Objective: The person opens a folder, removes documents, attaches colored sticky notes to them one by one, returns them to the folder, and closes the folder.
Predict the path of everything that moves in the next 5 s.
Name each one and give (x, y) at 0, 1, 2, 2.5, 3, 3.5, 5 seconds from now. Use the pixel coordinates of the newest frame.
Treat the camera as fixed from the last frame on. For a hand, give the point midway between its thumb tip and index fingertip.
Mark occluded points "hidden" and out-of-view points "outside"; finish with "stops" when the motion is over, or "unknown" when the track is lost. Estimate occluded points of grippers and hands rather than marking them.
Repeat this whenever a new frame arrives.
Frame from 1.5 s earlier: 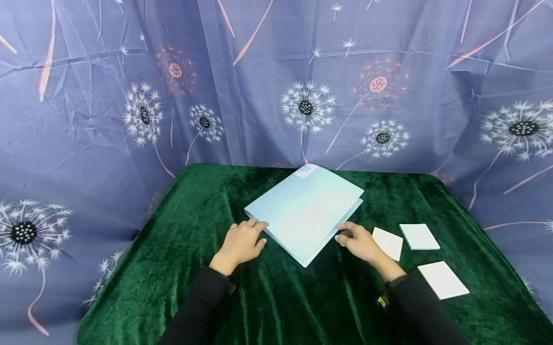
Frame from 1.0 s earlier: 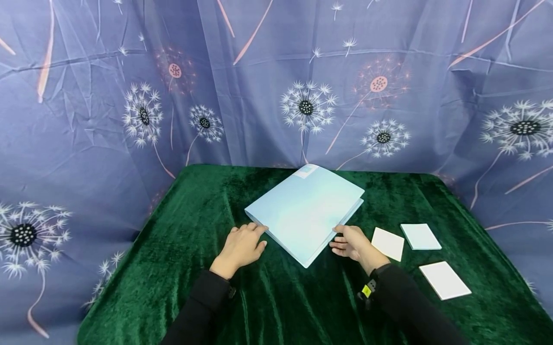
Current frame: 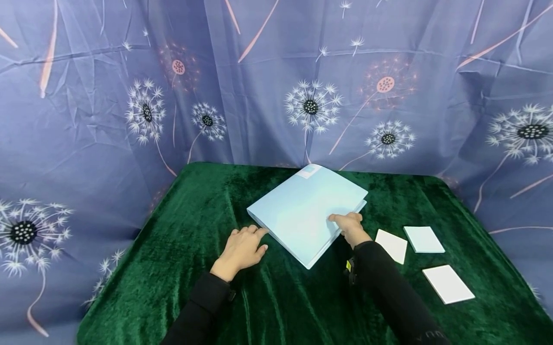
light blue folder: (307, 214) (305, 211) (323, 255) (323, 258) (314, 248) stops
left hand: (270, 239) (269, 241) (278, 250) (278, 255) (280, 256) (280, 255) (291, 270)
right hand: (346, 218) (347, 211) (367, 235) (365, 238) (354, 230) (354, 237) (364, 285)

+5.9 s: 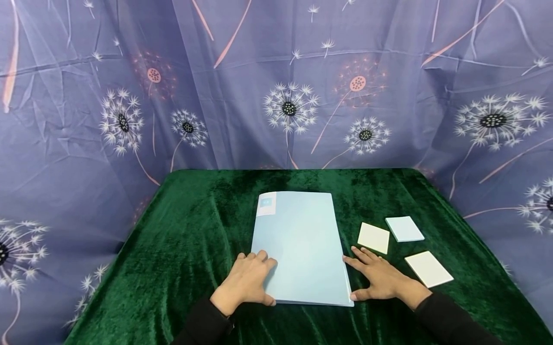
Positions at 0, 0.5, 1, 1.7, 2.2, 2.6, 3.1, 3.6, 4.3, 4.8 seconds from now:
light blue folder: (299, 245) (300, 245) (298, 241) (272, 235) (248, 241) (236, 240) (234, 242) (235, 244) (239, 244) (245, 235)
left hand: (278, 284) (274, 283) (267, 280) (251, 279) (238, 278) (220, 279) (195, 277) (212, 280) (214, 288) (222, 278)

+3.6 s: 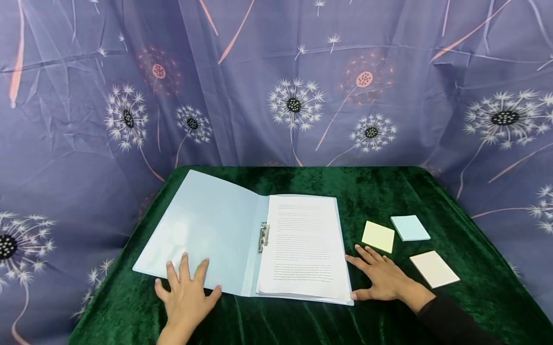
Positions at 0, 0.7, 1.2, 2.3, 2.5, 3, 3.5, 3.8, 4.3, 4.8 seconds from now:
light blue folder: (238, 241) (242, 241) (247, 232) stops
left hand: (216, 276) (217, 284) (225, 274) (255, 244) (256, 242) (257, 239) (256, 239) (253, 236) (256, 251) (258, 252)

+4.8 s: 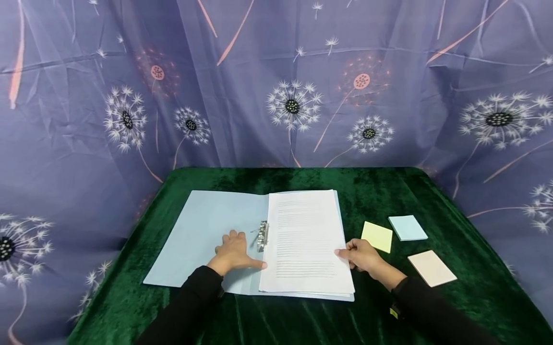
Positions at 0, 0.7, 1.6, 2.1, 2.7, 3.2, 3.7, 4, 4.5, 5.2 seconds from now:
stack of printed white pages: (305, 241) (316, 244) (317, 250) stops
yellow sticky note pad: (377, 237) (377, 237) (377, 237) (377, 237) (374, 236) (372, 236) (371, 235) (371, 236) (371, 220) (327, 239)
left hand: (257, 253) (252, 251) (243, 249) (244, 249) (244, 249) (245, 250) (245, 251) (245, 251) (246, 254) (281, 249)
right hand: (344, 253) (355, 255) (358, 264) (361, 253) (376, 238) (376, 239) (376, 238) (376, 239) (373, 224) (328, 244)

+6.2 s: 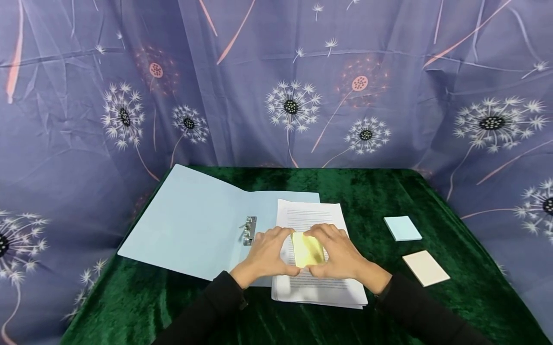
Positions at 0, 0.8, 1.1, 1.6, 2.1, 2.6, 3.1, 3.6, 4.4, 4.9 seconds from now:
yellow sticky note pad: (308, 249) (310, 249) (312, 247) (305, 261) (304, 260) (301, 261) (301, 259) (297, 255) (294, 259) (291, 259)
right hand: (309, 249) (314, 245) (312, 248) (307, 261) (315, 255) (308, 258) (318, 247) (314, 251) (322, 244) (323, 242)

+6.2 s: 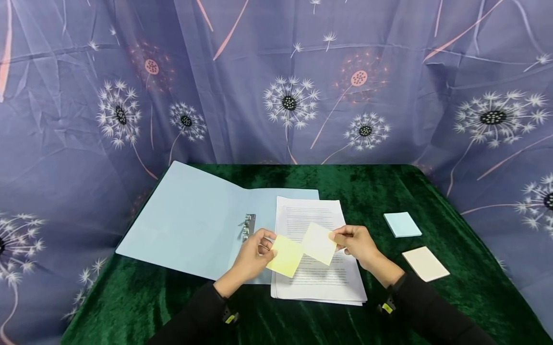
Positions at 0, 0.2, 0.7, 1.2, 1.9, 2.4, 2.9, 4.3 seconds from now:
yellow sticky note pad: (285, 256) (283, 256) (266, 280) (250, 297) (243, 304) (242, 304) (240, 309) (245, 315)
single yellow sticky note: (319, 243) (321, 241) (328, 236) (319, 228) (306, 233) (308, 237) stops
left hand: (278, 247) (275, 247) (264, 268) (252, 282) (239, 290) (239, 290) (237, 293) (303, 260)
right hand: (333, 237) (336, 235) (340, 226) (323, 226) (314, 238) (311, 252) stops

